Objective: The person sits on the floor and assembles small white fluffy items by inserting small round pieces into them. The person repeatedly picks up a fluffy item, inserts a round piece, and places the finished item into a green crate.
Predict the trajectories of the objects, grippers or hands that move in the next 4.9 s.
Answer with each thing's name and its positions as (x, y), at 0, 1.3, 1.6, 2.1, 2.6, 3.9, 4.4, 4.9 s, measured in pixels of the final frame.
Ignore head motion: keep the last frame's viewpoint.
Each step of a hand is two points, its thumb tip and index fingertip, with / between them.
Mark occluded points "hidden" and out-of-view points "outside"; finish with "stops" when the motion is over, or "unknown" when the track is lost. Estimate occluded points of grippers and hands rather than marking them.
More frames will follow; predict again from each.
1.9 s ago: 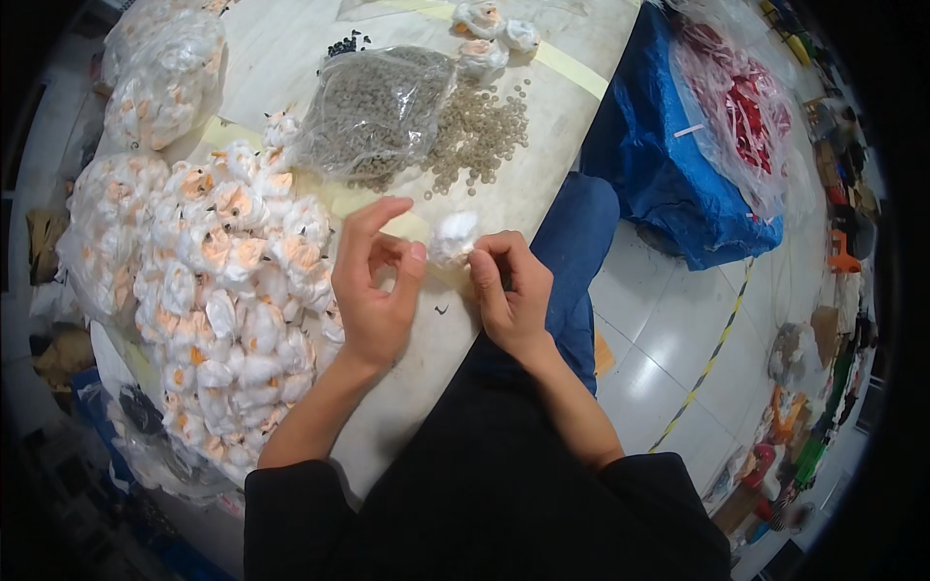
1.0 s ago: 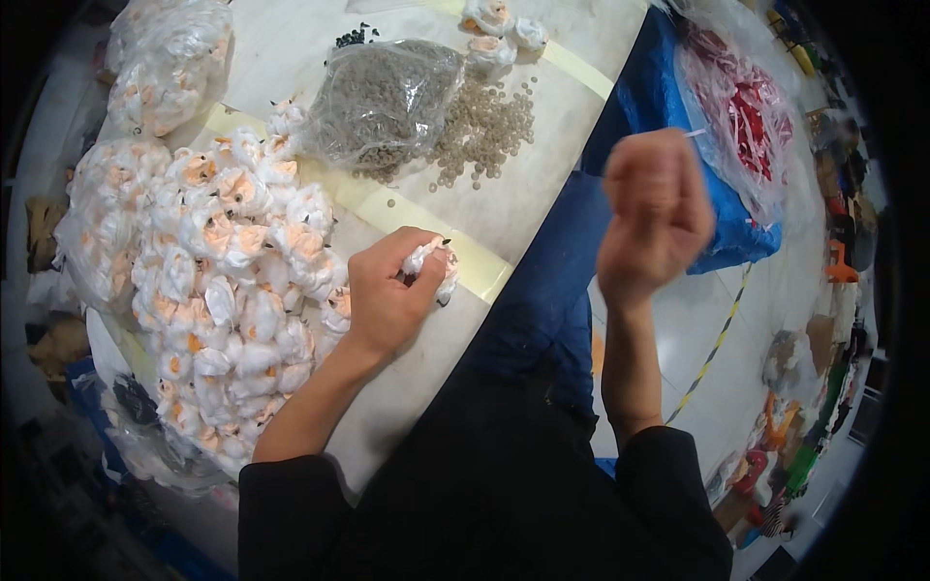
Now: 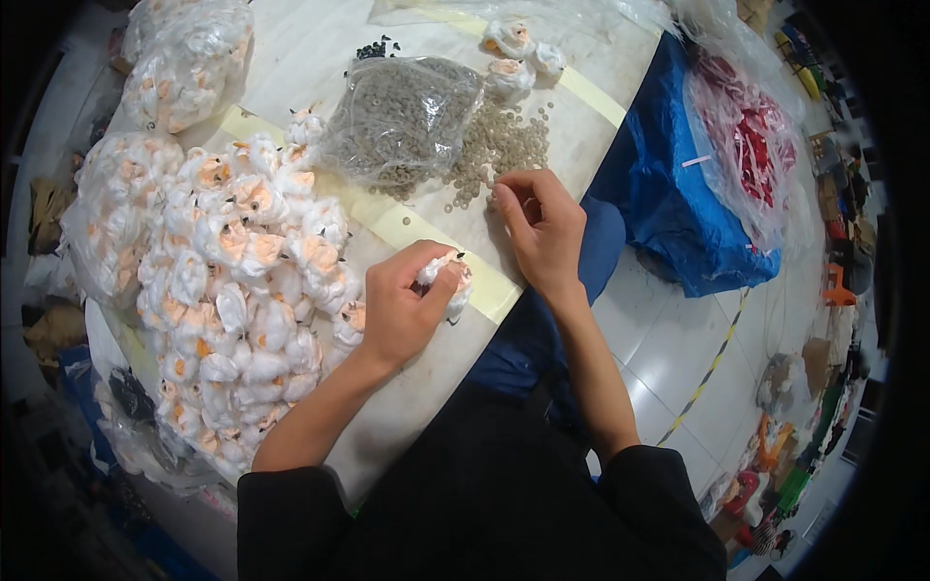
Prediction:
white and peach plush piece: (446, 279) (450, 278) (449, 278) (446, 274) (458, 285) (438, 304) (433, 287) (456, 271)
left hand: (456, 266)/(453, 261) (462, 268)/(459, 263) (461, 266)/(457, 261) (462, 268)/(463, 258) (467, 285)/(467, 268) (449, 292)/(450, 282) (448, 278)/(448, 266) (481, 264)/(473, 250)
right hand: (501, 190)/(506, 183) (495, 146)/(502, 141) (502, 155)/(507, 154) (473, 258)/(471, 256) (479, 281)/(486, 272) (459, 299)/(473, 289) (467, 291)/(482, 281) (489, 269)/(499, 253)

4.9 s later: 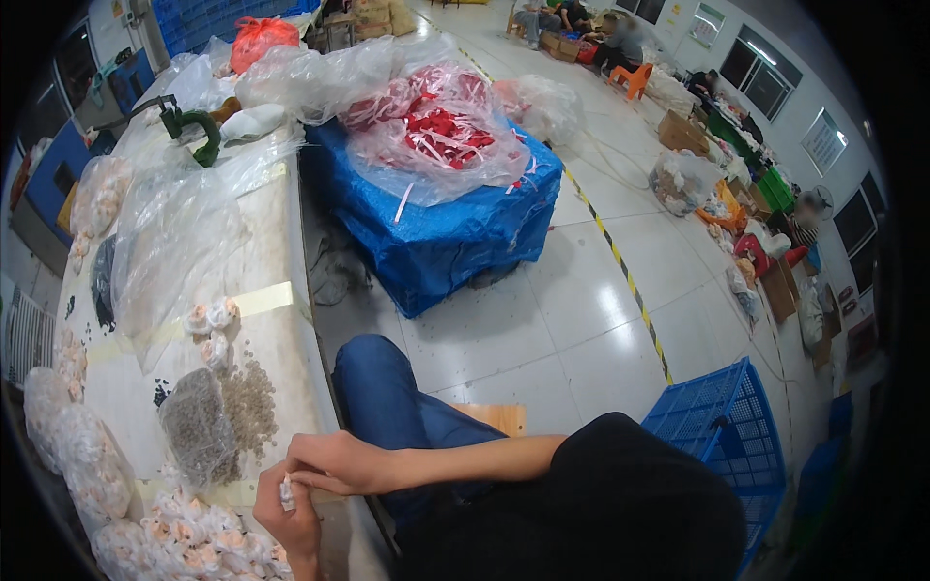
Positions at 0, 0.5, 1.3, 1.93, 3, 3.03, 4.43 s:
white and peach plush piece: (288, 494) (291, 476) (287, 474) (296, 478) (294, 471) (296, 472) (272, 479)
left hand: (299, 476)/(292, 470) (285, 482)/(266, 466) (296, 483)/(272, 457) (276, 476)/(277, 456) (306, 465)/(286, 449) (303, 468)/(285, 452) (287, 482)/(273, 469)
right hand: (297, 480)/(294, 466) (287, 466)/(289, 459) (294, 455)/(299, 452) (294, 449)/(299, 449) (295, 434)/(302, 435) (293, 439)/(299, 438) (287, 469)/(299, 466)

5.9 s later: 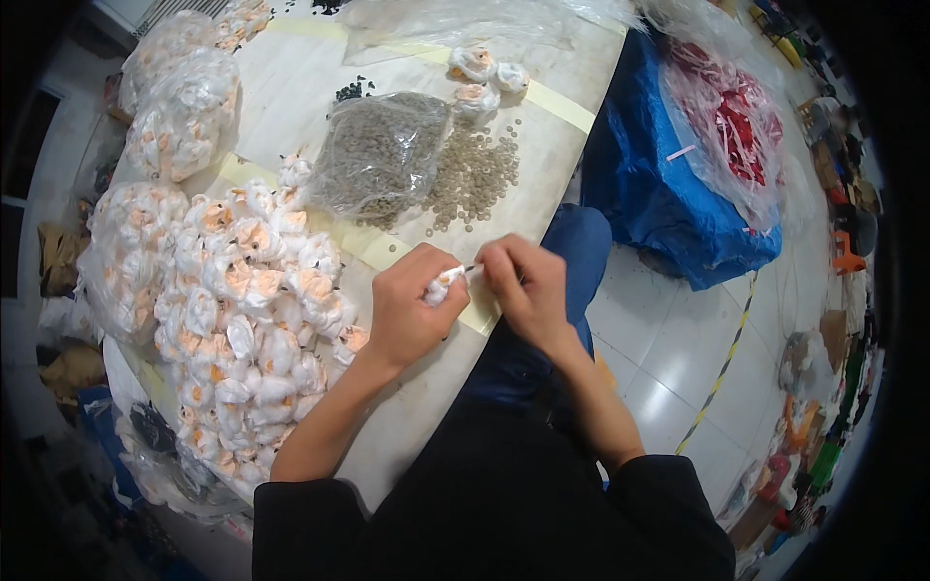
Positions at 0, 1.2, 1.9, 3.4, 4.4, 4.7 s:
white and peach plush piece: (443, 285) (440, 279) (445, 288) (485, 283) (493, 300) (486, 308)
left hand: (457, 280)/(453, 269) (456, 275)/(453, 262) (456, 285)/(457, 272) (468, 279)/(466, 271) (471, 291)/(473, 283) (473, 295)/(475, 286)
right hand: (483, 252)/(484, 257) (471, 260)/(469, 257) (469, 284)/(476, 274) (476, 271)/(471, 261) (484, 286)/(480, 244) (478, 291)/(478, 240)

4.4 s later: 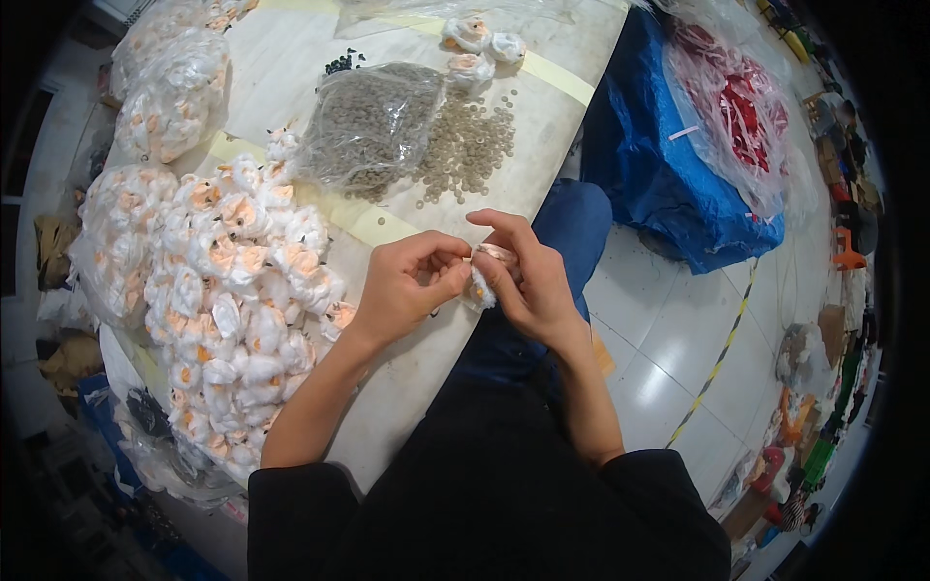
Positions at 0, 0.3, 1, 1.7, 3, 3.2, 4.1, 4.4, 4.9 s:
white and peach plush piece: (487, 276) (479, 284) (484, 266) (478, 264) (545, 251) (502, 292) (492, 299) (488, 304) (562, 249)
left hand: (464, 266)/(466, 258) (467, 271)/(468, 261) (466, 264)/(466, 254) (460, 260)/(464, 245) (438, 274)/(439, 258) (493, 293)/(489, 253) (478, 301)/(463, 284) (474, 310)/(460, 294) (419, 318)/(394, 306)
right hand: (477, 261)/(473, 217) (471, 267)/(471, 213) (482, 266)/(480, 215) (480, 257)/(479, 246) (556, 245)/(554, 239) (498, 285)/(497, 272) (489, 295)/(486, 282) (490, 299)/(484, 286) (570, 243)/(565, 239)

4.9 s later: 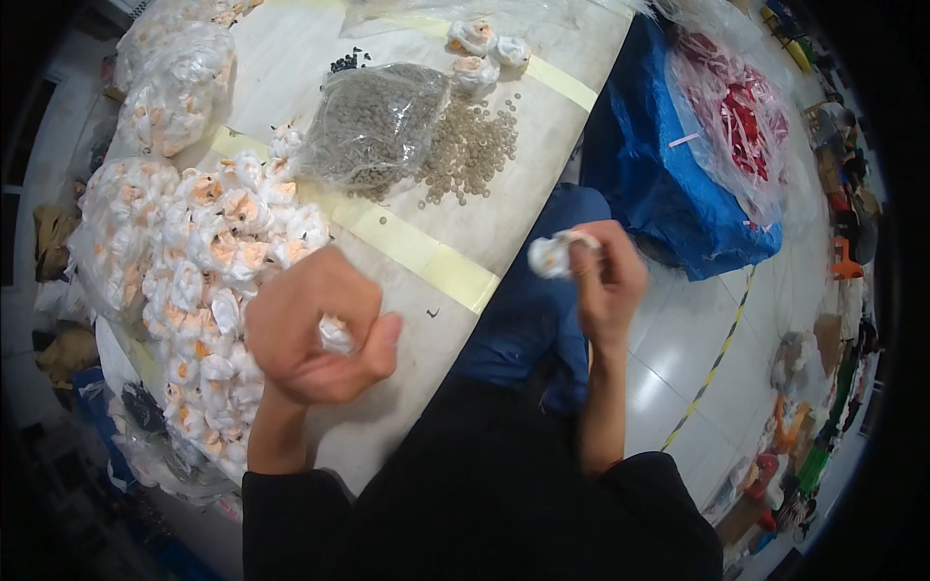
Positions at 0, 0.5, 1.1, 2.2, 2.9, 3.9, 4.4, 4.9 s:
white and peach plush piece: (559, 253) (341, 238) (186, 218) hidden hidden hidden hidden hidden
white and peach plush piece: (471, 36) (471, 36) (456, 22) (458, 256) (457, 268) (431, 258) (422, 243) (417, 245)
left hand: (418, 319)/(393, 307) (297, 232)/(292, 225) (199, 220)/(197, 215) (457, 282)/(440, 206) (452, 303)/(470, 271) (433, 267)/(435, 237) (404, 254)/(397, 227) (401, 259)/(397, 232)
right hand: (567, 247)/(562, 243) (467, 160)/(460, 145) (474, 29)/(481, 29) (486, 246)/(490, 234) (484, 242)/(490, 235) (447, 273)/(451, 254) (433, 272)/(437, 256) (427, 268)/(435, 254)

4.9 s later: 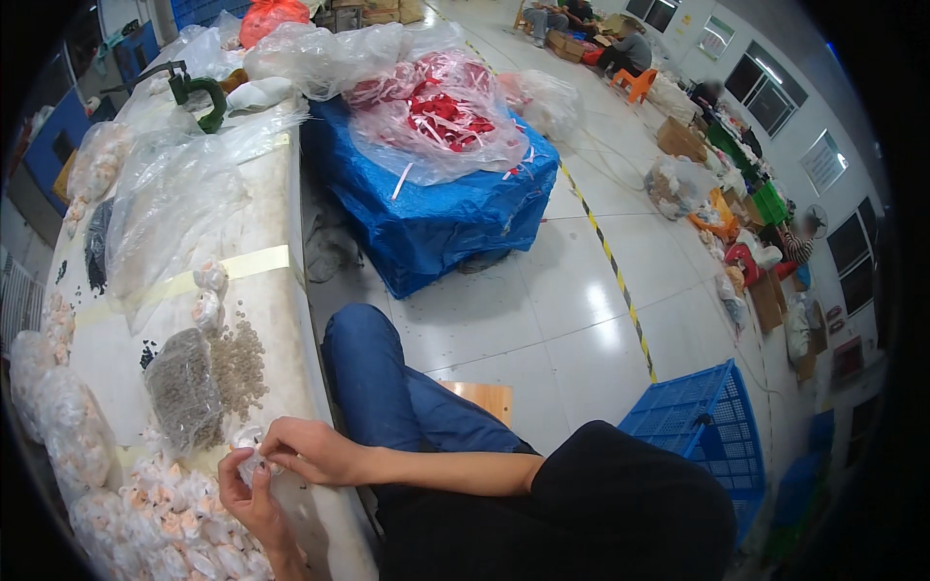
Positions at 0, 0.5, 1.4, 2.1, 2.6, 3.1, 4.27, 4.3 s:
white and peach plush piece: (253, 455) (250, 446) (265, 434) (291, 470) (285, 464) (283, 467) (290, 465) (292, 465)
left hand: (261, 467)/(246, 452) (262, 461)/(260, 448) (260, 459)/(241, 444) (293, 461)/(289, 457) (279, 452)/(280, 449) (277, 455)/(276, 448) (298, 457)/(292, 449) (299, 457)/(293, 450)
right hand: (275, 461)/(269, 450) (275, 453)/(267, 443) (285, 432)/(297, 435) (284, 436)/(298, 437) (263, 374)/(262, 368) (264, 402)/(261, 397) (299, 447)/(296, 442) (300, 447)/(297, 443)

